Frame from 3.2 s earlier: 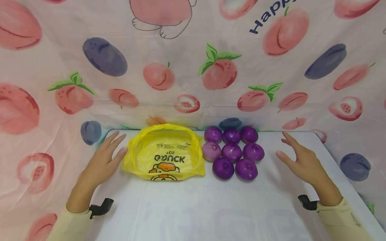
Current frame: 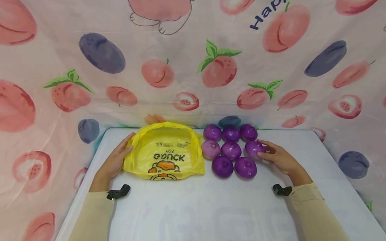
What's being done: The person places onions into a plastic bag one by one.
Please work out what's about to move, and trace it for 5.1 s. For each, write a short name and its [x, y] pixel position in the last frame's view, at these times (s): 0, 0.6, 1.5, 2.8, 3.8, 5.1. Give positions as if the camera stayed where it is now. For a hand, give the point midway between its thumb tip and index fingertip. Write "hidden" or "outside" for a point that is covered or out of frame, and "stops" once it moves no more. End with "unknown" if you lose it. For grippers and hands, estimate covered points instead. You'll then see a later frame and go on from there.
purple onion: [255, 150] [256, 146] [235, 141] [205, 137] [181, 138] [158, 141]
right hand: [258, 147] [260, 143] [239, 138] [208, 133] [183, 134] [158, 138]

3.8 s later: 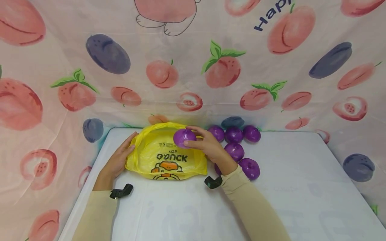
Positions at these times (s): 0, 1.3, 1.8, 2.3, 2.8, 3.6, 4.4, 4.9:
purple onion: [185, 139] [161, 141] [158, 142] [156, 140] [157, 139] hidden [157, 139] [157, 139]
right hand: [186, 135] [161, 138] [158, 138] stops

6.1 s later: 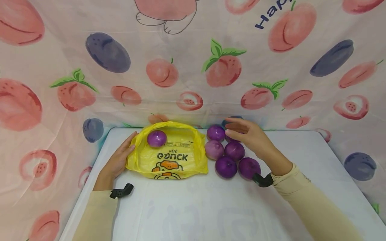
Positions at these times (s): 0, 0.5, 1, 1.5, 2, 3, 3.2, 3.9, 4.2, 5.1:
right hand: [226, 126] [246, 123] [259, 123] [263, 125] [262, 128] [256, 131] [255, 130] [254, 130] [254, 131] [256, 132]

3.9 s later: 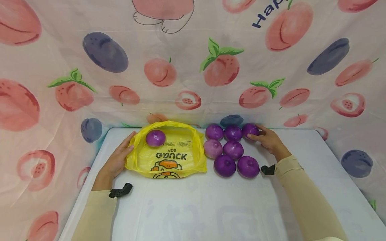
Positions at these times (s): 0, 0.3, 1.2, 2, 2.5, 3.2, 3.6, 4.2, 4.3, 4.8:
purple onion: [251, 132] [251, 132] [253, 133] [241, 131] [229, 131] [205, 134] [191, 138] [178, 140] [175, 142] [166, 146]
right hand: [252, 129] [253, 129] [255, 131] [243, 128] [230, 129] [206, 134] [192, 136] [179, 138] [176, 140] [166, 143]

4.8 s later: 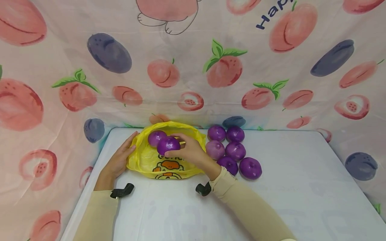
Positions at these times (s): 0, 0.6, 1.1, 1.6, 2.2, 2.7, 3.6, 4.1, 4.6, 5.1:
purple onion: [168, 146] [161, 150] [158, 151] [157, 153] [154, 151] stops
right hand: [168, 144] [161, 147] [158, 148] [156, 149] [154, 149] [155, 148] [155, 147] [155, 146] [156, 144] [158, 140]

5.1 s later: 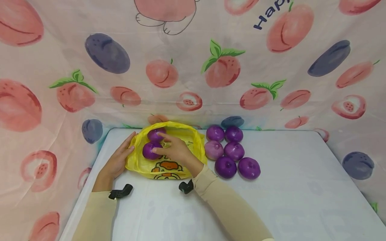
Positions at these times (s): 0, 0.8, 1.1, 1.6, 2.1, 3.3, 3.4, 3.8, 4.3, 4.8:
right hand: [157, 141] [189, 130] [200, 128] [219, 130] [235, 134] [250, 153] [250, 155] [250, 160] stops

